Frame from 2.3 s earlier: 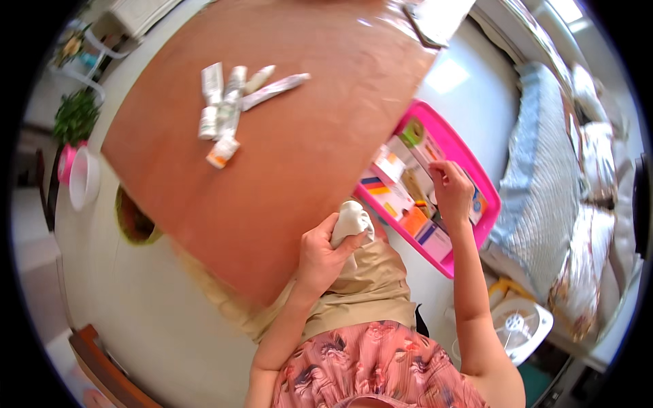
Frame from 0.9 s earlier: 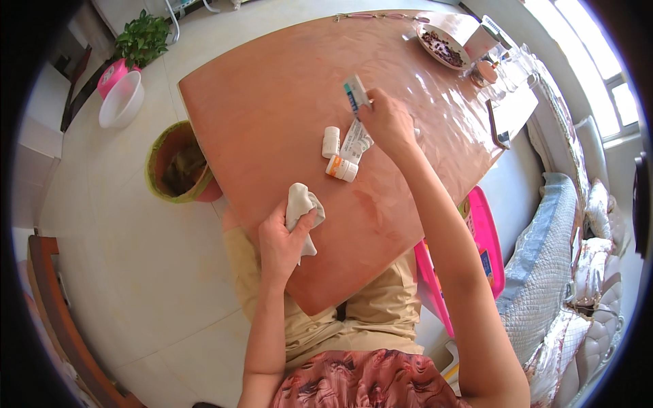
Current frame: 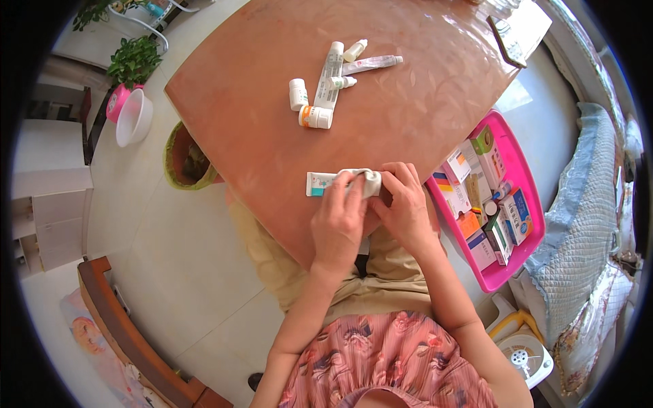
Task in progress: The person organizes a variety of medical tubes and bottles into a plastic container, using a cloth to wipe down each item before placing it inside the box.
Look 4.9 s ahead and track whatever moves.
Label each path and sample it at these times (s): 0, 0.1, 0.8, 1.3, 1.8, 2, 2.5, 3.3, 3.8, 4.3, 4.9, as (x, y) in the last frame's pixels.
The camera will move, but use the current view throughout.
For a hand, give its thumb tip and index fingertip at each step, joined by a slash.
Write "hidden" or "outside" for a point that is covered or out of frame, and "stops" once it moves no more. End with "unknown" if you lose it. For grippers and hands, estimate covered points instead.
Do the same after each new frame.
white cloth: (361, 182) (343, 181) (350, 191) (353, 192) (332, 178) (304, 165) (332, 178) (300, 184) (289, 174) (330, 195) (330, 189)
white ointment tube with blue and teal stripe: (337, 185) (347, 185) (338, 186) (330, 185) (342, 189) (331, 186) (322, 180) (331, 183) (323, 187) stops
left hand: (367, 196)/(362, 177) (341, 197)/(339, 180) (348, 208)/(351, 191) (350, 206)/(358, 190) (332, 196)/(339, 174) (297, 185)/(297, 161) (335, 201)/(340, 181) (302, 194)/(305, 179) (294, 195)/(297, 174) (325, 212)/(331, 196) (325, 208)/(332, 191)
right hand: (375, 199)/(374, 174) (373, 198)/(372, 176) (373, 197)/(372, 175) (374, 202)/(372, 182) (368, 197)/(368, 183) (367, 188)/(368, 178) (366, 190)/(366, 170) (365, 191)/(375, 182) (362, 203)/(367, 188) stops

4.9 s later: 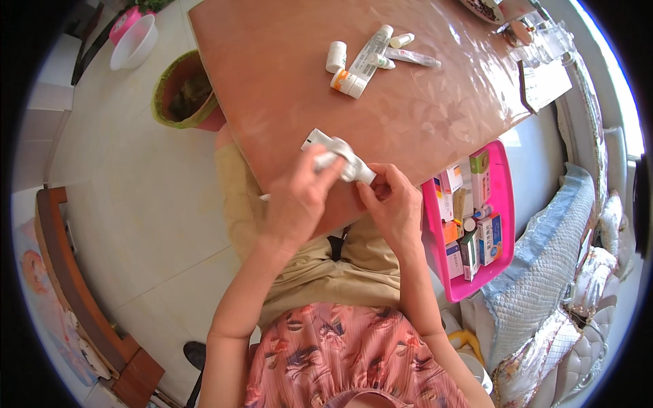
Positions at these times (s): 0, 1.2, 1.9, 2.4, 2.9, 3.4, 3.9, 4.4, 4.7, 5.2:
white cloth: (338, 158) (355, 177) (311, 172) (371, 182) (340, 171) (346, 192) (371, 217) (385, 232) (375, 221) (377, 212)
white ointment tube with blue and teal stripe: (339, 156) (340, 167) (349, 171) (341, 176) (357, 183) (389, 202) (390, 224) (392, 236) (391, 242) (404, 233)
left hand: (326, 176)/(339, 161) (338, 196)/(357, 177) (306, 182)/(314, 161) (361, 197)/(379, 182) (324, 184)/(344, 164) (351, 192)/(343, 181) (384, 229)/(374, 213) (391, 234)/(391, 216) (376, 218)/(379, 208) (378, 215)/(380, 194)
right hand: (362, 184)/(371, 170) (377, 197)/(376, 174) (371, 194)/(381, 171) (375, 194)/(385, 181) (372, 199)/(381, 184) (380, 207)/(380, 200) (372, 241)/(383, 225) (401, 238)/(405, 225) (398, 249)/(402, 237) (393, 246)/(396, 242)

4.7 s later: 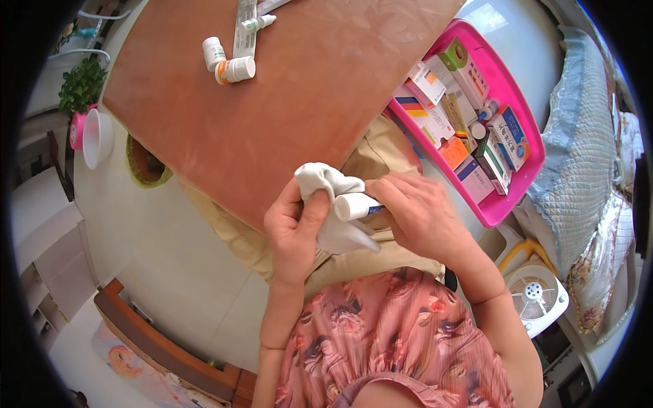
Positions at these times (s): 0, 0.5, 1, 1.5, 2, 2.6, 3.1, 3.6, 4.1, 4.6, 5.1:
white cloth: (326, 196) (326, 185) (332, 201) (327, 197) (309, 194) (302, 189) (330, 195) (315, 199) (269, 184) (294, 159) (277, 171)
white ointment tube with blue and teal stripe: (365, 206) (372, 191) (372, 182) (356, 204) (342, 206) (351, 216) (354, 188) (334, 187) (306, 172) (311, 158) (306, 160)
left hand: (323, 194)/(328, 178) (323, 190)/(325, 161) (329, 206)/(310, 169) (372, 216)/(340, 161) (278, 184)/(295, 158) (297, 212)/(305, 157) (362, 206)/(336, 164) (338, 195)/(318, 172) (279, 176)/(265, 164) (306, 176)/(303, 145) (288, 183)/(285, 158)
right hand: (379, 209)/(374, 195) (363, 214)/(367, 205) (359, 202)/(370, 183) (345, 216)/(353, 198) (345, 220)/(343, 186) (362, 200)/(340, 223) (361, 200)/(362, 197) (365, 195)/(363, 162) (331, 179)/(336, 150) (341, 169)/(337, 145) (339, 167)/(337, 146)

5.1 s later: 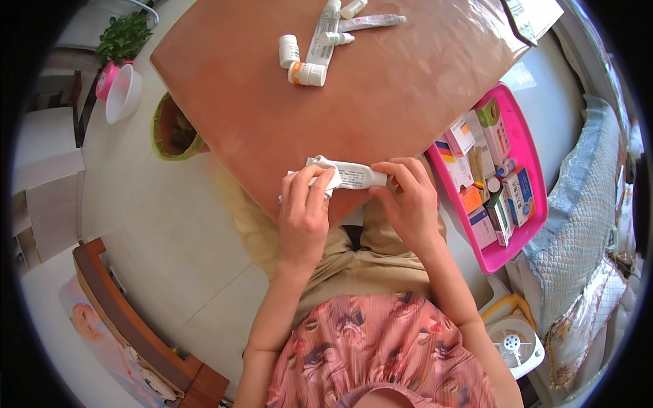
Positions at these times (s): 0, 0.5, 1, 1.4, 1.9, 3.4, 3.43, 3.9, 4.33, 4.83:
white cloth: (318, 178) (319, 186) (374, 188) (369, 187) (362, 174) (314, 167) (323, 171) (358, 198) (366, 188) (383, 201)
white ointment tube with blue and teal stripe: (347, 175) (346, 176) (333, 177) (331, 174) (336, 165) (348, 177) (355, 179) (395, 175) (389, 189) (390, 215)
left hand: (323, 192)/(330, 168) (319, 199)/(329, 174) (364, 205)/(375, 181) (356, 204)/(372, 180) (354, 193)/(366, 172) (310, 181)/(322, 157) (313, 182)/(327, 159) (361, 189)/(357, 172) (384, 200)/(371, 169) (375, 205)/(387, 184)
right hand: (374, 190)/(379, 170) (375, 190)/(377, 168) (368, 202)/(373, 183) (366, 198)/(370, 180) (368, 195)/(373, 173) (376, 186)/(375, 183) (376, 186)/(375, 183) (376, 184)/(373, 174) (376, 209)/(376, 192) (387, 225)/(393, 217)

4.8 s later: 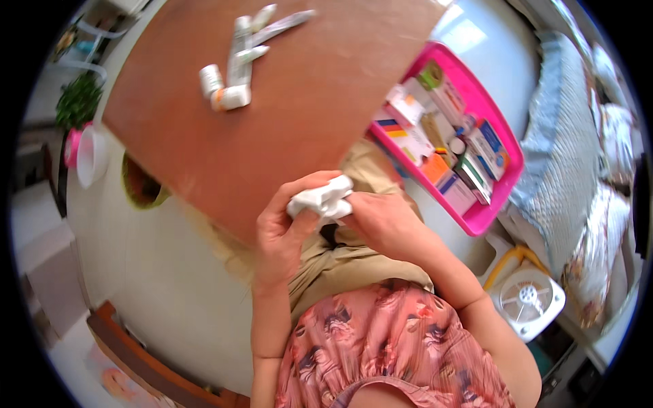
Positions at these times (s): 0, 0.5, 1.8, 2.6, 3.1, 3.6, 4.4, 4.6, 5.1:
white cloth: (322, 199) (385, 179) (282, 153) (265, 166) (302, 183) (307, 200) (307, 198) (316, 196) (307, 201)
white ointment tube with blue and teal stripe: (344, 209) (394, 189) (390, 136) stops
small white bottle with green label: (262, 17) (262, 17) (262, 17) (289, 150) (331, 173) (332, 191) (333, 194) (343, 187) (332, 196)
left hand: (313, 206)/(323, 181) (383, 186)/(379, 159) (281, 143)/(276, 123) (238, 163)/(250, 139) (300, 191)/(293, 152) (323, 194)/(305, 175) (282, 203)/(300, 161) (320, 209)/(310, 176) (302, 197)/(311, 181)
right hand: (345, 219)/(348, 209) (391, 195)/(404, 189) (330, 55)/(315, 47) (314, 146)/(294, 128) (332, 184)/(332, 159) (345, 197)/(338, 178) (350, 195)/(336, 180) (350, 192)/(341, 176) (358, 187)/(346, 176)

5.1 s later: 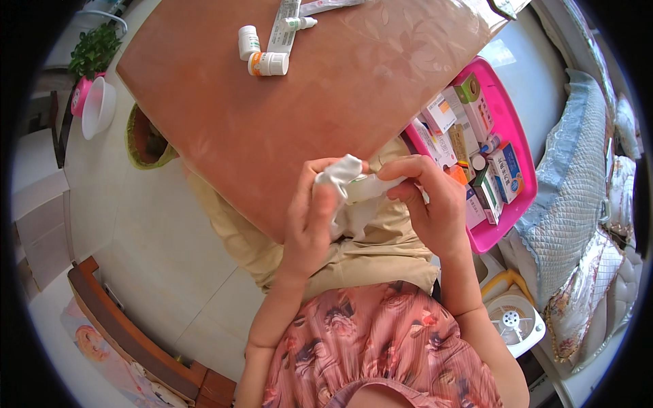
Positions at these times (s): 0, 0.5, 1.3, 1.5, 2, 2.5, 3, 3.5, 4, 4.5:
white cloth: (340, 189) (341, 196) (355, 185) (348, 180) (344, 184) (354, 189) (363, 189) (348, 192) (338, 192) (335, 183)
small white bottle with green label: (366, 189) (367, 192) (373, 194) (375, 195) (379, 196) (388, 202) (390, 199) (382, 199) (370, 196) (366, 193)
left hand: (338, 184)/(347, 169) (343, 183)/(354, 175) (368, 199)/(352, 165) (359, 196)/(340, 163) (351, 204)/(337, 165) (359, 205)/(346, 168) (344, 210)/(347, 165) (329, 197)/(339, 174) (317, 193)/(314, 170) (317, 174)/(321, 152)
right hand: (392, 185)/(385, 171) (385, 187)/(377, 172) (376, 201)/(368, 164) (385, 202)/(373, 167) (370, 216)/(380, 185) (377, 206)/(378, 199) (375, 202)/(378, 199) (378, 201)/(372, 196) (376, 200)/(373, 194) (372, 194)/(361, 198)

